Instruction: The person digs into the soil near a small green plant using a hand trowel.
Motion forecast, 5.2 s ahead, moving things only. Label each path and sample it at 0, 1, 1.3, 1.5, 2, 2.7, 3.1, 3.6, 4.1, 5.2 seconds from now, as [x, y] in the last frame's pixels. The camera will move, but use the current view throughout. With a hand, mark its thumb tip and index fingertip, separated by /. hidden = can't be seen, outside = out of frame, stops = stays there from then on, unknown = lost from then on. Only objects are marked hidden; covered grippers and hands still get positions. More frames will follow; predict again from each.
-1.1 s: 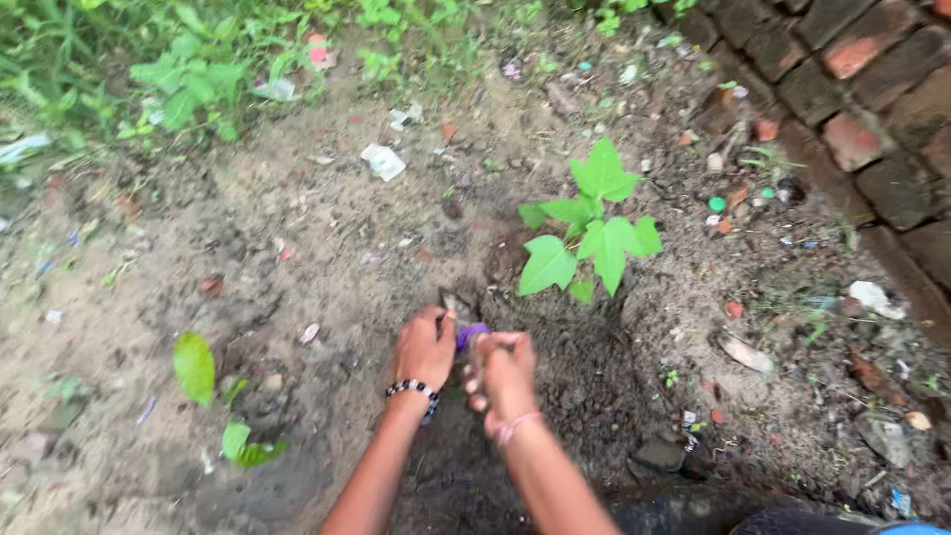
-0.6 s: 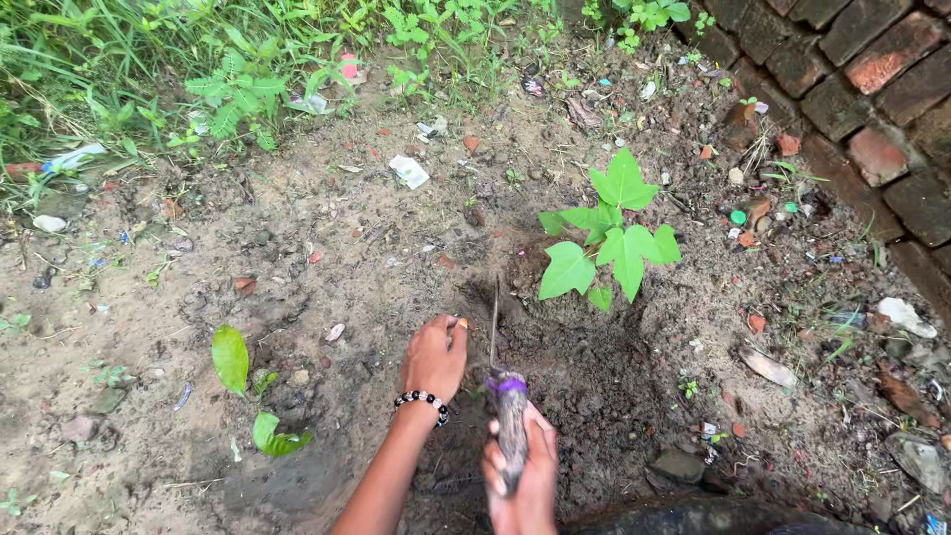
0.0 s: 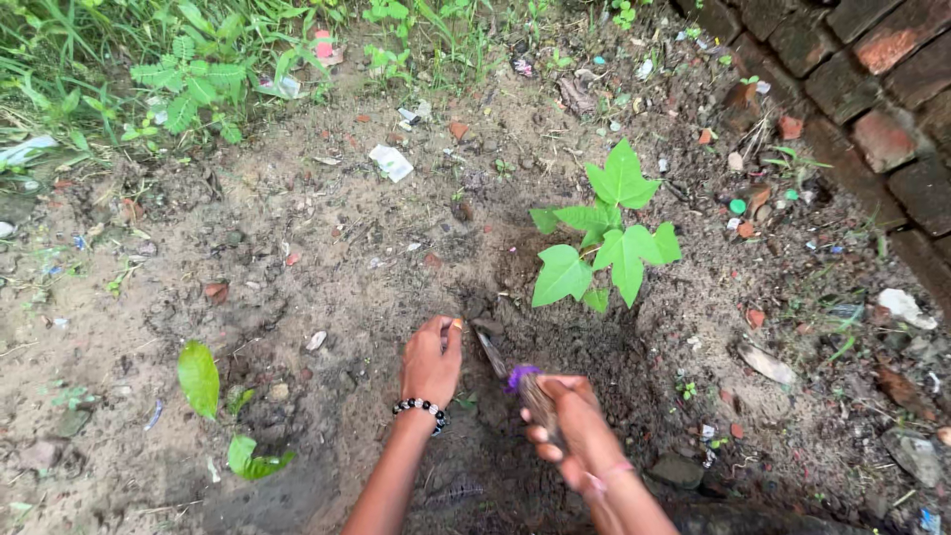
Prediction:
hand trowel with purple-banded wooden handle: [519, 377] [579, 385] [554, 372] [556, 359] [591, 354] [575, 349] [588, 366] [611, 423] [555, 336] [578, 375]
left hand: [456, 323]/[452, 327] [483, 327]/[482, 328] [484, 323]/[482, 327] [485, 322]/[477, 301] [483, 328]/[492, 294] [492, 328]/[501, 298] [487, 340]/[497, 321] [482, 384]/[500, 366] [476, 326]/[469, 276] [489, 357]/[490, 319]
right hand: [546, 380]/[550, 380] [595, 435]/[595, 381] [565, 416]/[557, 390] [563, 398]/[557, 374] [626, 391]/[608, 351] [607, 386]/[589, 349] [627, 402]/[598, 363] [684, 474]/[631, 425] [611, 375]/[560, 336] [611, 423]/[587, 379]

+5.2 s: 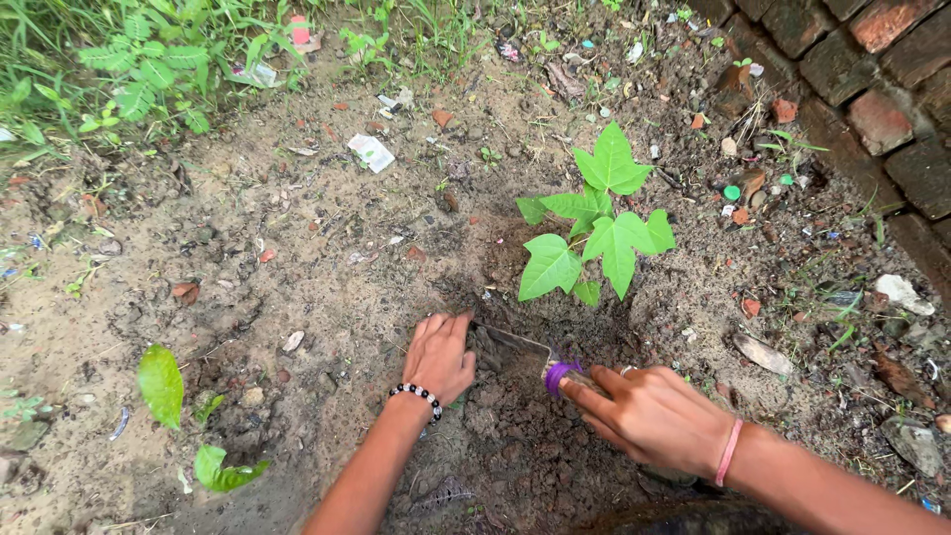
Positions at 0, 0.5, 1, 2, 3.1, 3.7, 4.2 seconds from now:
hand trowel with purple-banded wooden handle: [556, 373] [598, 384] [565, 361] [581, 359] [582, 368] [668, 411] [662, 406]
left hand: [467, 355]/[468, 314] [451, 362]/[451, 321] [484, 342]/[475, 307] [486, 341]/[488, 303] [492, 362]/[491, 333] [513, 386]/[502, 349] [514, 400]/[501, 367]
right hand: [591, 423]/[566, 377] [642, 442]/[607, 395] [627, 413]/[575, 367] [632, 404]/[583, 368] [656, 406]/[588, 358] [743, 473]/[694, 409] [733, 454]/[679, 393]

